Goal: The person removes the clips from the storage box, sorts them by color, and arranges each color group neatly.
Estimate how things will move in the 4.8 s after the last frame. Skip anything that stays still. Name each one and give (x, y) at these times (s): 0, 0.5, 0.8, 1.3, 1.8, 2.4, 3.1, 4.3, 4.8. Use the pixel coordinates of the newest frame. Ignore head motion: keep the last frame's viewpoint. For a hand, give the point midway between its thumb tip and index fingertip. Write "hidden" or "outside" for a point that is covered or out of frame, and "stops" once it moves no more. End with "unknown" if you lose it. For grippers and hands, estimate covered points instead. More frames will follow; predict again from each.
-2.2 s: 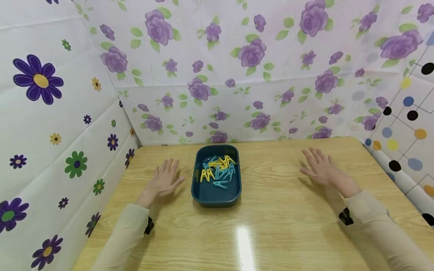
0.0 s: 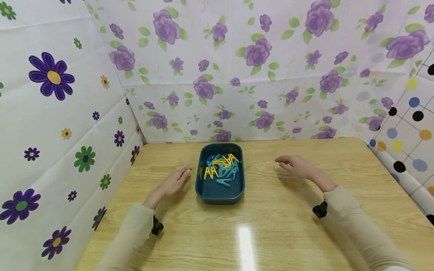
left hand: (189, 167) (193, 169) (196, 172) stops
right hand: (273, 161) (264, 159) (259, 160) (254, 158) (246, 156) (239, 155) (229, 158) (217, 163) (221, 170)

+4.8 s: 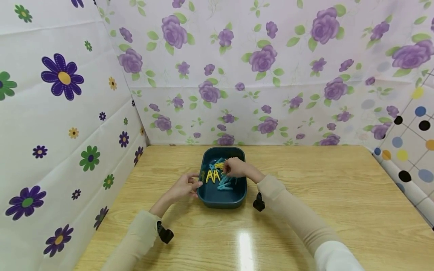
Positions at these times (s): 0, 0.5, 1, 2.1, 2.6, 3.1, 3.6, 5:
blue plastic clothespin: (225, 178) (225, 180) (225, 179) (226, 160) (234, 157) (245, 154) (257, 155) (268, 162)
right hand: (223, 173) (224, 176) (222, 178) (225, 162) (232, 159) (242, 157) (253, 157) (264, 167)

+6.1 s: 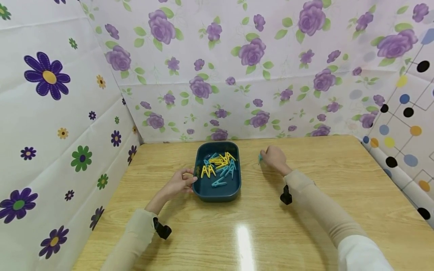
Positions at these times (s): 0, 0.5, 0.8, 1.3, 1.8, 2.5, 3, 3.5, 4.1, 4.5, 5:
right hand: (261, 156) (259, 153) (256, 150) (249, 147) (243, 147) (235, 150) (230, 154) (224, 163) (221, 172) (220, 179) (219, 181)

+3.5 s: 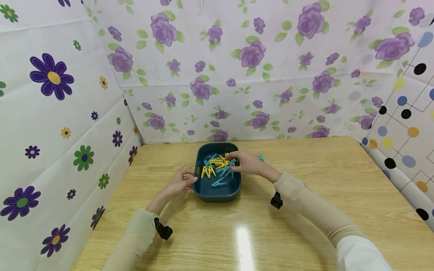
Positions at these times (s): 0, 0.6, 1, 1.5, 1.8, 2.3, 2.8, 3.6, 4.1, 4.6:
blue plastic clothespin: (219, 183) (219, 183) (219, 183) (219, 183) (218, 183) (218, 180) (218, 173) (223, 167) (224, 165) (227, 164)
right hand: (224, 163) (221, 173) (220, 179) (219, 181) (219, 182) (219, 179) (217, 172) (221, 167) (223, 165) (226, 164)

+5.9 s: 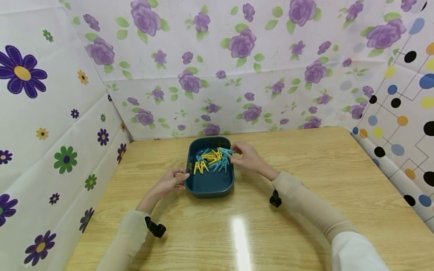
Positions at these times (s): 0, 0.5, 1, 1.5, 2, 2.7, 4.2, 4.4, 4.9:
blue plastic clothespin: (227, 151) (232, 150) (238, 149) (250, 149) (256, 150) (263, 152) stops
right hand: (228, 154) (232, 153) (237, 152) (248, 150) (253, 152) (261, 154) (265, 155) stops

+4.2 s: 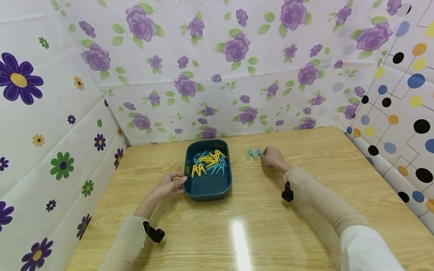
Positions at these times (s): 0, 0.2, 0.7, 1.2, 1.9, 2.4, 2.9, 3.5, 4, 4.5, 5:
right hand: (261, 157) (261, 156) (261, 153) (256, 147) (247, 145) (239, 145) (233, 146) (226, 147) (220, 149) (214, 155) (208, 164)

